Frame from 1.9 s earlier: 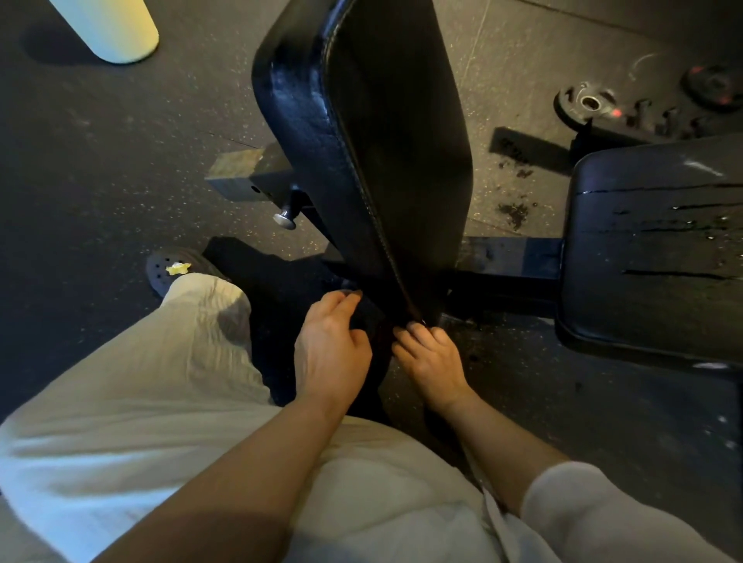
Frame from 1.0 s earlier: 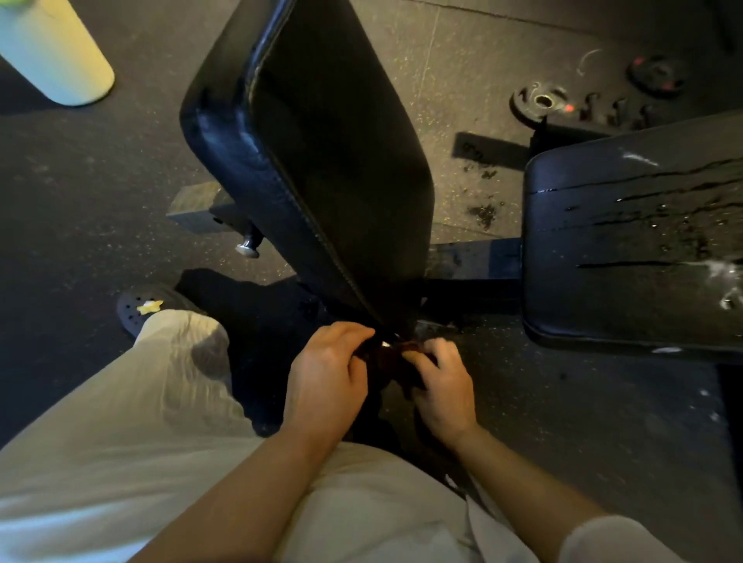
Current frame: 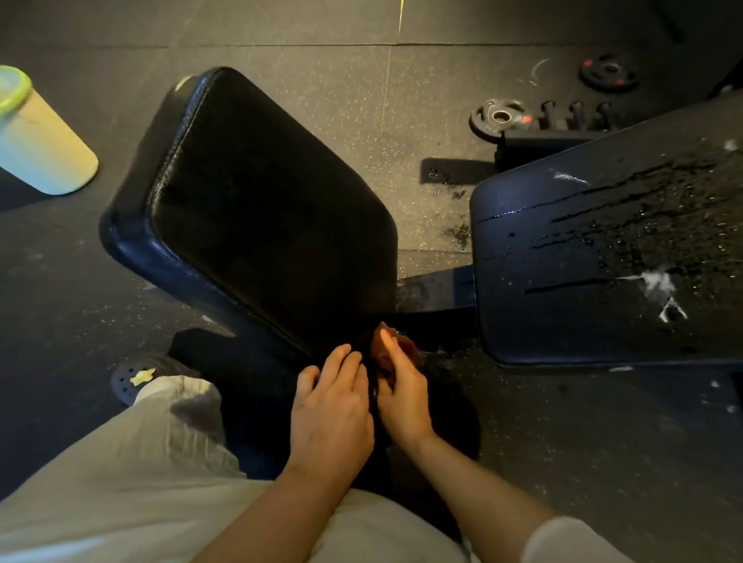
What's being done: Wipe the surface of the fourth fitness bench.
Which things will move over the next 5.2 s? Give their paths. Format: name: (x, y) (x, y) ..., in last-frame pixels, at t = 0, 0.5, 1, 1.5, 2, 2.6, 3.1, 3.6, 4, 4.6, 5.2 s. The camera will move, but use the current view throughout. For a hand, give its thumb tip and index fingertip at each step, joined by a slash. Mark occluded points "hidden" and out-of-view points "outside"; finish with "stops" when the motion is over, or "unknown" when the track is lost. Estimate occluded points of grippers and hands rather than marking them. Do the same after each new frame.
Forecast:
reddish-brown cleaning cloth: (395, 348) (385, 296) (404, 280) (540, 297) (526, 270) (491, 269) (493, 243) (502, 192) (484, 203) (493, 187) (520, 189)
left hand: (362, 425)/(359, 380) (382, 352)/(384, 302) (381, 304)/(385, 252) (492, 305)/(511, 263) (474, 316)/(495, 276) (488, 324)/(473, 254) (483, 298)/(458, 243) (486, 296)/(467, 250) (484, 281)/(465, 241) (504, 282)/(489, 230) (513, 298)/(490, 239)
right hand: (376, 373)/(383, 326) (381, 313)/(385, 271) (396, 302)/(400, 258) (493, 364)/(498, 314) (535, 311)/(522, 281) (517, 292)/(496, 266) (497, 294)/(473, 267) (488, 236)/(486, 205) (478, 245)/(449, 225) (506, 224)/(488, 205) (540, 228)/(522, 214)

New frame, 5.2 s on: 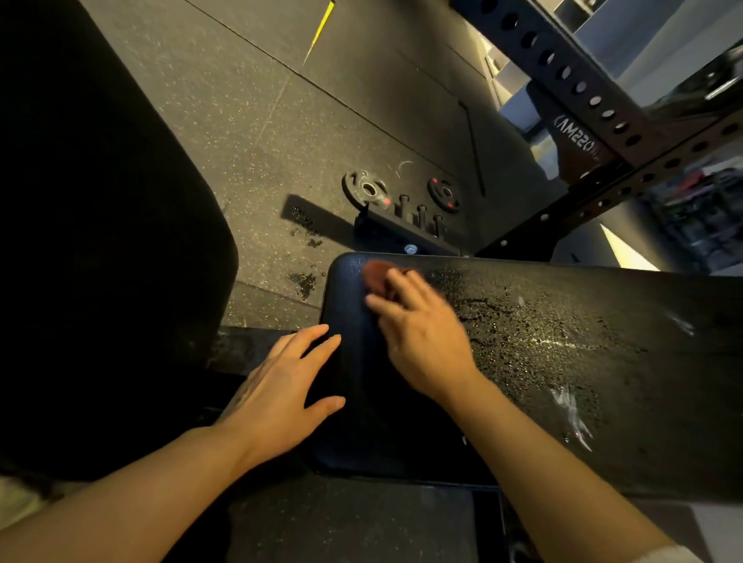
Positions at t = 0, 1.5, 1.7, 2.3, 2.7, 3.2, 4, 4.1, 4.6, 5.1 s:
reddish-brown cleaning cloth: (381, 279) (428, 381) (387, 403) (429, 424) (503, 422) (457, 383) (461, 364) (470, 344) (462, 313) (453, 272)
left hand: (348, 391)/(342, 320) (342, 448)/(364, 393) (337, 450)/(358, 402) (369, 482)/(401, 408) (382, 480)/(421, 407) (380, 447)/(410, 385) (409, 402)/(436, 347) (409, 403)/(440, 345) (403, 349)/(421, 292) (389, 345)/(393, 277)
right hand: (389, 323)/(376, 301) (408, 453)/(416, 395) (358, 495)/(368, 426) (394, 517)/(405, 444) (476, 470)/(486, 426) (448, 433)/(440, 391) (428, 443)/(428, 383) (462, 412)/(460, 361) (429, 373)/(426, 321) (405, 287)/(411, 250)

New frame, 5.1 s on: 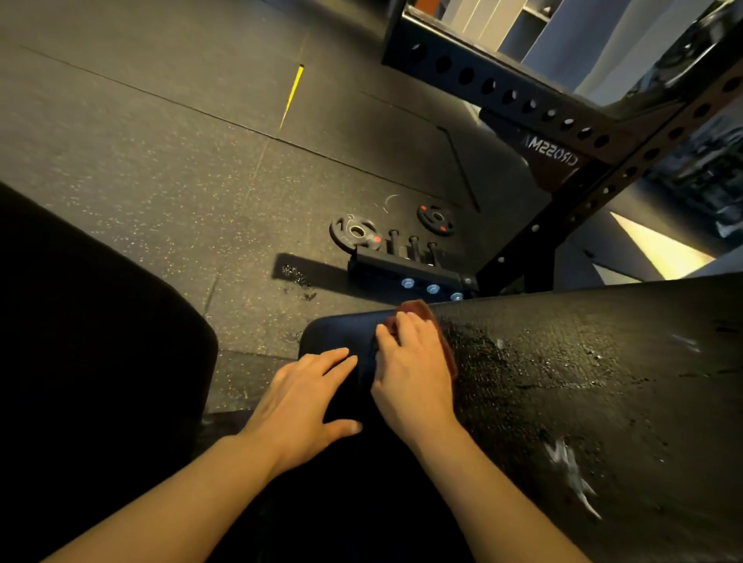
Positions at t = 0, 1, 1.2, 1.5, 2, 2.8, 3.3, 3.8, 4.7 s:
reddish-brown cleaning cloth: (420, 325) (442, 311) (480, 293) (511, 294) (480, 328) (563, 365) (521, 428) (558, 475) (602, 443)
left hand: (364, 417)/(361, 341) (380, 409)/(389, 333) (387, 421)/(399, 346) (411, 425)/(425, 350) (409, 430)/(424, 353) (444, 477)/(456, 396) (458, 530)/(482, 444) (444, 549)/(476, 460) outside/(444, 508)
right hand: (372, 351)/(375, 309) (415, 342)/(407, 312) (476, 327)/(467, 284) (504, 333)/(495, 295) (470, 393)/(451, 344) (542, 413)/(532, 356) (529, 530)/(510, 453) outside/(518, 497) (537, 512)/(571, 448)

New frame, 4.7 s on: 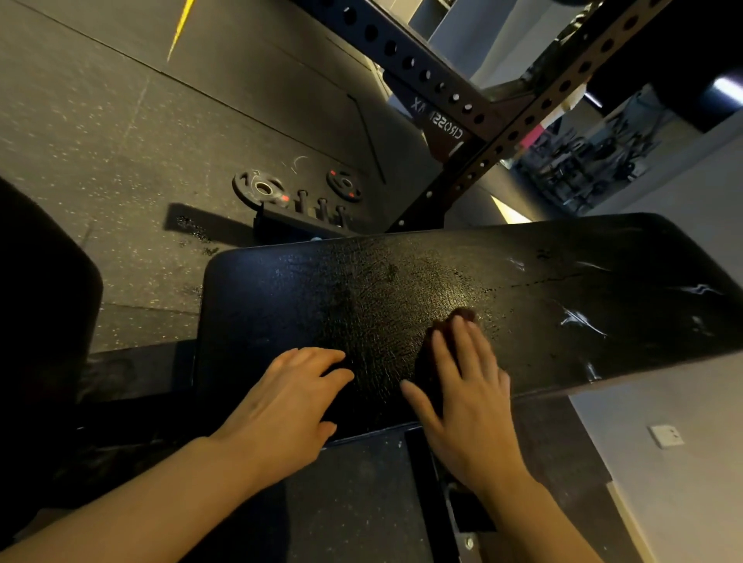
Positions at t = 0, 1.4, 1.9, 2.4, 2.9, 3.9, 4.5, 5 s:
reddish-brown cleaning cloth: (455, 324) (215, 353) (289, 305) (284, 382) (495, 347) (473, 297) (468, 267) (459, 285)
left hand: (321, 465)/(342, 392) (200, 387)/(205, 342) (210, 389)/(207, 342) (259, 417)/(275, 370) (456, 391)/(480, 345) (455, 344)/(463, 296) (428, 333)/(434, 279) (419, 332)/(425, 278)
right hand: (410, 377)/(436, 333) (229, 394)/(213, 337) (289, 353)/(280, 316) (311, 477)/(287, 405) (459, 405)/(476, 356) (462, 361)/(462, 319) (453, 301)/(460, 256) (448, 317)/(459, 275)

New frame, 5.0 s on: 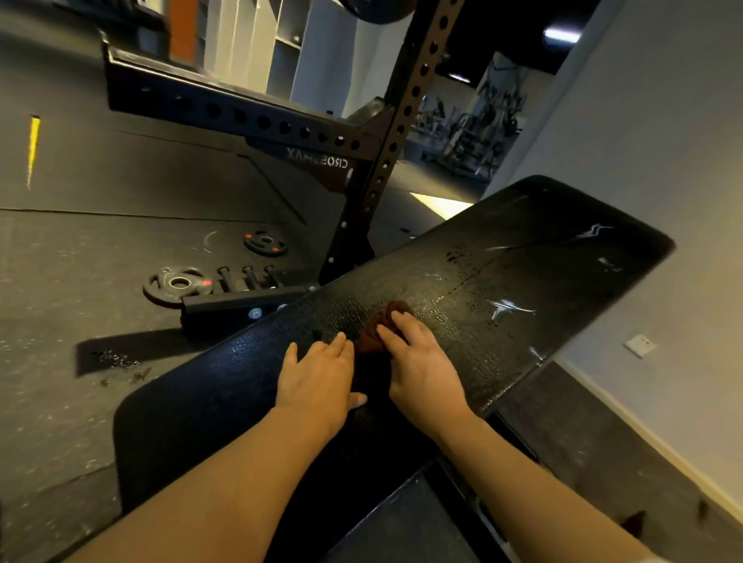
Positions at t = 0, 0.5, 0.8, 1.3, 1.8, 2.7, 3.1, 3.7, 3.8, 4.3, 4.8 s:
reddish-brown cleaning cloth: (383, 325) (368, 319) (377, 303) (387, 270) (344, 266) (407, 261) (406, 309) (360, 394) (394, 334) (335, 354) (288, 404)
left hand: (364, 389)/(351, 329) (365, 392)/(354, 334) (363, 390)/(353, 330) (360, 364)/(349, 317) (351, 352)/(338, 300) (354, 350)/(347, 297) (356, 430)/(330, 358) (338, 459)/(319, 390) (326, 460)/(310, 392) (315, 449)/(295, 389) (276, 454)/(261, 410)
right hand: (386, 361)/(379, 314) (379, 357)/(361, 308) (381, 341)/(365, 292) (389, 294)/(385, 250) (337, 299)/(326, 264) (416, 283)/(404, 249) (413, 353)/(401, 307) (397, 436)/(370, 377) (397, 377)/(394, 320) (343, 379)/(337, 330) (300, 460)/(268, 410)

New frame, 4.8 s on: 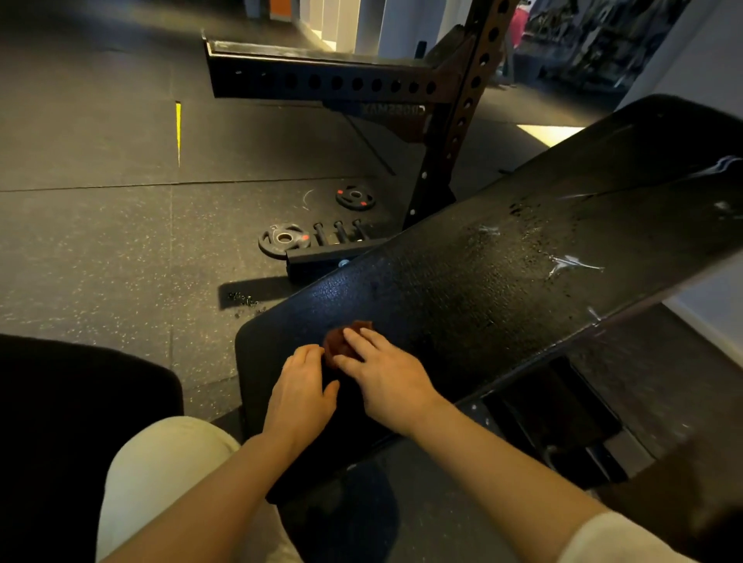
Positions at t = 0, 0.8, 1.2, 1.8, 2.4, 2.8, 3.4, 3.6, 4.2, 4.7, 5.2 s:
reddish-brown cleaning cloth: (345, 341) (523, 285) (599, 251) (546, 252) (510, 247) (533, 266) (479, 227) (528, 241) (483, 201) (507, 205) (546, 194)
left hand: (337, 377)/(327, 344) (455, 346)/(455, 304) (523, 333)/(525, 278) (506, 315)/(492, 254) (524, 267)/(519, 235) (586, 301)/(554, 251) (497, 229)/(493, 199) (556, 263)/(552, 224) (491, 205)/(498, 169) (523, 211)/(531, 168) (571, 190)/(581, 163)
right hand: (353, 384)/(330, 344) (539, 338)/(534, 300) (588, 330)/(575, 278) (554, 292)/(541, 272) (504, 287)/(501, 247) (576, 250)/(573, 213) (575, 245)/(562, 205) (567, 235)/(566, 199) (551, 232)/(560, 208) (662, 219)/(676, 183) (648, 226)/(670, 197)

